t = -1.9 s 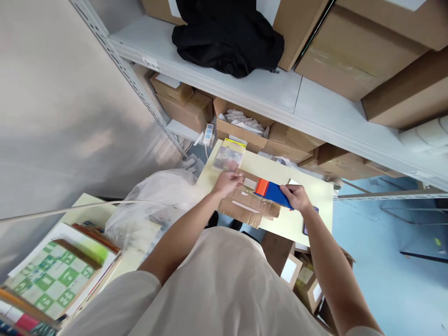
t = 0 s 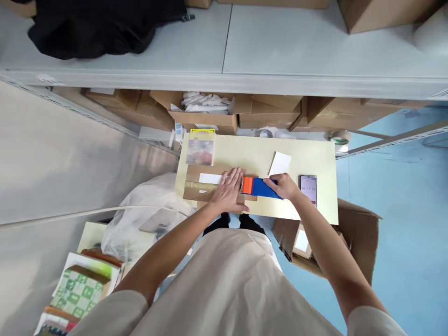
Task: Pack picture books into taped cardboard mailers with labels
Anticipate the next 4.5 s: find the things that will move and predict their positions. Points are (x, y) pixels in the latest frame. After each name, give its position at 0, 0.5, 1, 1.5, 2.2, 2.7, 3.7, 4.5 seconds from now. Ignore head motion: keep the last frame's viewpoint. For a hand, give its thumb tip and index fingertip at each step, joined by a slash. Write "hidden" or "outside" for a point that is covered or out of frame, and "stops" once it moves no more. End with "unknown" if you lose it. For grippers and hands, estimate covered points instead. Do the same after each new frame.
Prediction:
small cardboard box with white label: (216, 186) (218, 185) (216, 189) (213, 192) (216, 200) (223, 193) stops
blue and orange tape dispenser: (262, 188) (279, 191) (264, 196) (275, 197) (265, 210) stops
left hand: (250, 209)/(243, 174) (250, 213)/(249, 179) (251, 207)/(247, 175) (195, 191)/(182, 174) (192, 180)/(200, 174) (201, 205)/(197, 181) (195, 182)/(194, 176) (210, 211)/(201, 180)
right hand: (264, 180)/(276, 190) (279, 189)/(292, 194) (257, 190)/(264, 192) (272, 208)/(275, 200) (252, 180)/(251, 177) unknown

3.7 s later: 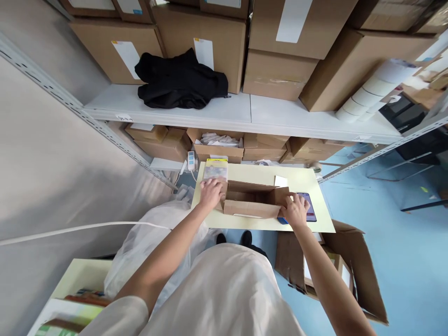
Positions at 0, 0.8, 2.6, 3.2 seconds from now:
plastic-wrapped picture book with yellow header: (216, 170) (216, 170) hidden (208, 163)
left hand: (224, 193)/(223, 189) (234, 222)/(225, 195) unknown
right hand: (284, 205)/(283, 199) (270, 211)/(274, 195) (269, 216)/(281, 197) (268, 214)/(280, 196)

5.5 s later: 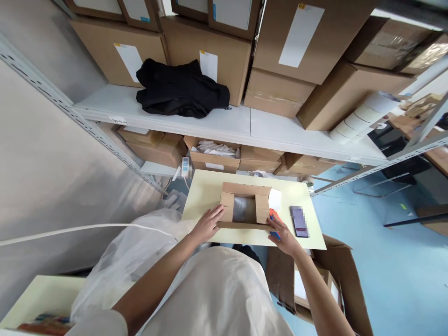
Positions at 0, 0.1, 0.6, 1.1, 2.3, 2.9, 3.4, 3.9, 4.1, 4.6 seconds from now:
blue and orange tape dispenser: (275, 222) (275, 222) (275, 222) (275, 222) (285, 213) (269, 196) (266, 201) (268, 200) (271, 200) (267, 200)
left hand: (218, 224)/(226, 212) (220, 223)/(225, 212) (221, 214)/(217, 201) (223, 215)/(216, 201) (238, 210)/(242, 202) (241, 207)/(245, 202) (248, 197)/(249, 201) (242, 193)/(246, 199) (248, 198)/(245, 201) (245, 197)/(246, 202)
right hand: (271, 234)/(268, 219) (268, 231)/(265, 224) (268, 210)/(277, 191) (263, 216)/(262, 206) (276, 221)/(275, 221) (265, 191)/(274, 201) (268, 194)/(275, 204) (267, 195)/(267, 200) (268, 196)/(267, 202) (267, 196)/(271, 206)

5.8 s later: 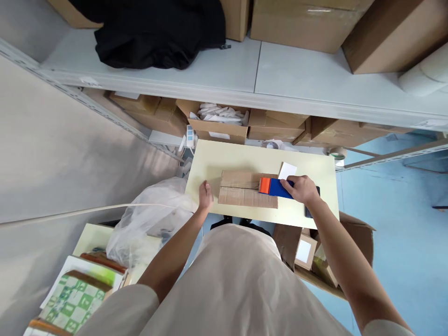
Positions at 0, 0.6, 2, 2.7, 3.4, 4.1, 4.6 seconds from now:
small cardboard box with white label: (249, 189) (247, 188) (242, 185) (243, 186) (237, 184) (241, 181) (246, 180)
blue and orange tape dispenser: (277, 188) (293, 192) (291, 192) (287, 199) (287, 199) (285, 192) (286, 198)
left hand: (215, 182)/(216, 180) (249, 208)/(241, 172) (283, 209)/(277, 187) (227, 203)/(220, 183) (216, 175)/(215, 179) (230, 175)/(225, 164) (262, 180)/(264, 174)
right hand: (281, 181)/(288, 188) (297, 184)/(302, 193) (291, 201)/(292, 199) (261, 206)/(270, 186) unknown

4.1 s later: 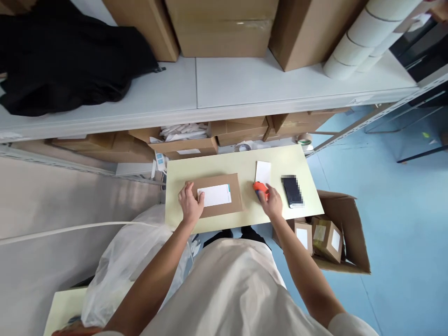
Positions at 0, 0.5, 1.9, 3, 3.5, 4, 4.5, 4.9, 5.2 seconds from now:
small cardboard box with white label: (216, 195) (220, 192) (237, 194) hidden (225, 185) (225, 186) (223, 192) (217, 191) (217, 191)
blue and orange tape dispenser: (262, 192) (267, 196) (272, 196) (245, 228) (247, 180) (246, 180) (252, 227) (254, 186) (259, 196)
left hand: (202, 193)/(195, 183) (237, 187)/(238, 180) (263, 182)/(258, 184) unknown
right hand: (261, 192)/(264, 186) (277, 196)/(281, 192) (283, 197)/(275, 206) (253, 223)/(245, 227) (251, 171)/(247, 173) (250, 188)/(247, 170) (258, 238)/(257, 213) (258, 194)/(251, 180) (263, 204)/(258, 187)

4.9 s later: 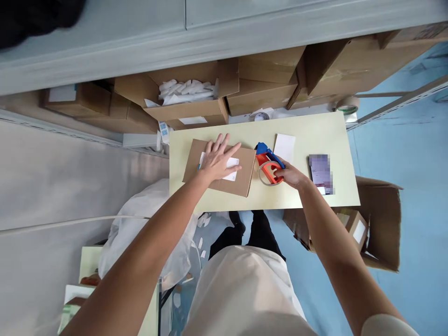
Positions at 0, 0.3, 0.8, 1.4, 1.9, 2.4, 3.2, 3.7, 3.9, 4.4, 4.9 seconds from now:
small cardboard box with white label: (220, 167) (221, 168) (219, 168) (224, 166) (225, 167) (216, 162) (215, 163) (209, 175) (212, 173) (218, 174) (218, 171)
blue and orange tape dispenser: (270, 164) (275, 177) (247, 213) (260, 159) (248, 219) (260, 156) (247, 210) (275, 212) (291, 176) outside outside
left hand: (238, 167)/(236, 143) (240, 166)/(239, 144) (238, 161)/(233, 138) (232, 162)/(230, 138) (233, 159)/(228, 136) (225, 170)/(215, 149) (242, 166)/(235, 141) (211, 183)/(197, 166) (213, 184)/(201, 166) (210, 187)/(188, 171) (195, 185)/(191, 175)
right hand: (275, 175)/(267, 156) (280, 188)/(274, 166) (247, 227)/(255, 201) (265, 172)/(259, 155) (251, 233)/(256, 207) (265, 164)/(259, 151) (258, 208)/(240, 196) (294, 222)/(287, 189) (308, 204)/(314, 163) outside (302, 95)/(305, 47)

